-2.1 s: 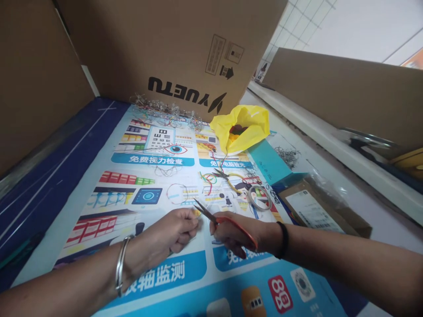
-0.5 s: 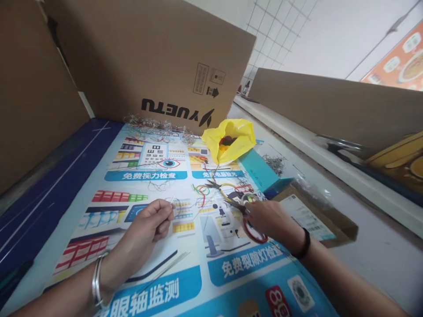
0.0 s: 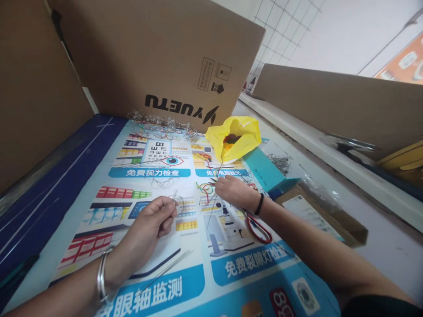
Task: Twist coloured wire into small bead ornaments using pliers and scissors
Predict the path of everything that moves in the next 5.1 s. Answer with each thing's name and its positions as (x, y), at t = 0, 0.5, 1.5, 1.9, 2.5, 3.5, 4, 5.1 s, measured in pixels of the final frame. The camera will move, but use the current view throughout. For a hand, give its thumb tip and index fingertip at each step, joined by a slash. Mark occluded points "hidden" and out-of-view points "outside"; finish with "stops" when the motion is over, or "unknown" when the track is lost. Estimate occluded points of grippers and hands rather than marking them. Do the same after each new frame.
red-handled scissors: (249, 219) (249, 219) hidden hidden (250, 213) (264, 211) (222, 235) (217, 229)
bundle of thin silver wires: (178, 202) (177, 201) (184, 219) (189, 215) (190, 211) (188, 224) (190, 224) (194, 224)
left hand: (178, 203)/(174, 213) (178, 204)/(178, 212) (189, 220)/(190, 223) (189, 222)/(190, 223) (191, 220)/(193, 228) (194, 226)/(192, 237) (196, 228)/(193, 233) (199, 231)/(197, 234)
right hand: (219, 192)/(220, 194) (235, 192)/(240, 196) (191, 211)/(201, 220) (205, 225)/(194, 223) (261, 225)/(254, 209) (254, 209)/(251, 200) (213, 243)/(212, 240) (210, 239)/(218, 244)

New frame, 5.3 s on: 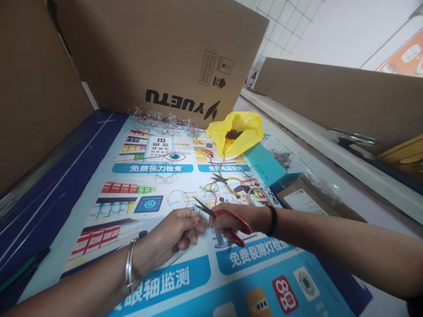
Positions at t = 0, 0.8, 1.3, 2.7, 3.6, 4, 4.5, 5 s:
red-handled scissors: (221, 218) (219, 220) (242, 211) (240, 194) stops
bundle of thin silver wires: (198, 216) (198, 215) (199, 213) (198, 210) (197, 208) (192, 204) (187, 203) (189, 201)
left hand: (203, 224)/(204, 224) (203, 222)/(201, 225) (206, 219)/(201, 226) (205, 215)/(199, 226) (201, 214)/(200, 218) (196, 208)/(197, 216) (195, 205)/(192, 209) (195, 208)/(195, 210)
right hand: (215, 229)/(224, 234) (210, 228)/(219, 234) (241, 218)/(238, 208) (237, 160)/(239, 158) (197, 158)/(199, 153) (201, 145)/(202, 147) (215, 160)/(214, 163) (203, 154)/(205, 151)

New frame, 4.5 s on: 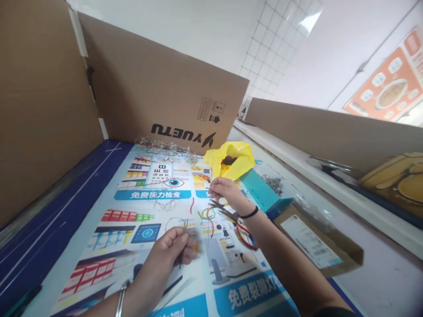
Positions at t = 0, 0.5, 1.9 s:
right hand: (212, 186)/(211, 189) (201, 179)/(203, 176) (216, 227)/(214, 226)

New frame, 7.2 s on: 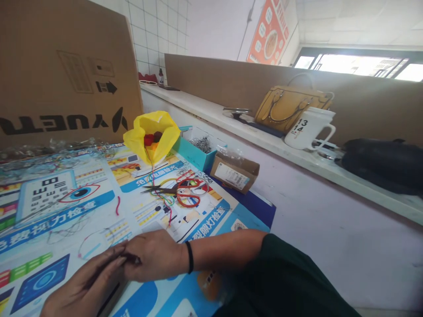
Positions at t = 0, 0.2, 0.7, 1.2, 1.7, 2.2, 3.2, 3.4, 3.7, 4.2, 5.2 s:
bundle of thin silver wires: hidden hidden hidden (112, 256) (97, 269) (79, 286) (77, 283) (71, 285) (77, 281) (72, 284) (71, 285)
left hand: (119, 263)/(119, 252) (119, 264)/(121, 254) (121, 256)/(126, 257) (119, 257)/(127, 260) (110, 259)/(122, 258) (79, 290)/(92, 297) (77, 290)/(84, 309) (75, 289)/(80, 309) (79, 291)/(84, 310) (76, 291)/(82, 308) (75, 292)/(82, 309)
right hand: (120, 270)/(124, 262) (125, 264)/(125, 262) (137, 244)/(131, 248) (110, 258)/(107, 257) (96, 267)/(99, 267) (74, 278)/(71, 281) (78, 279)/(93, 275) (79, 278)/(95, 273) (79, 278)/(93, 272) (81, 273)/(96, 271) (82, 270)/(93, 271)

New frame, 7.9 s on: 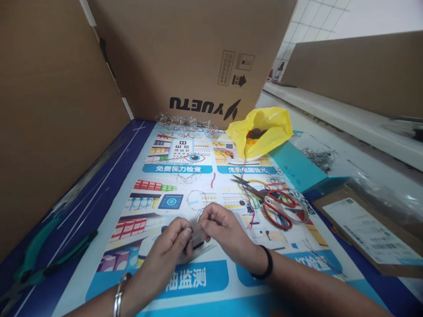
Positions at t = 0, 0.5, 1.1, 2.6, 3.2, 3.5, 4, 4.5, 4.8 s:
bundle of thin silver wires: (194, 224) (194, 226) (193, 228) (194, 226) (190, 227) (181, 210) (179, 207) stops
left hand: (191, 228)/(190, 243) (193, 230)/(191, 244) (192, 228)/(190, 244) (192, 229)/(190, 243) (188, 232)/(183, 248) (179, 218)/(177, 232) (176, 212)/(177, 225) stops
right hand: (201, 222)/(205, 224) (200, 222)/(205, 224) (198, 221)/(202, 224) (197, 220)/(199, 220) (197, 220)/(195, 218) (220, 245)/(207, 241) (223, 273)/(213, 275) (225, 260)/(216, 261) (226, 256)/(215, 255)

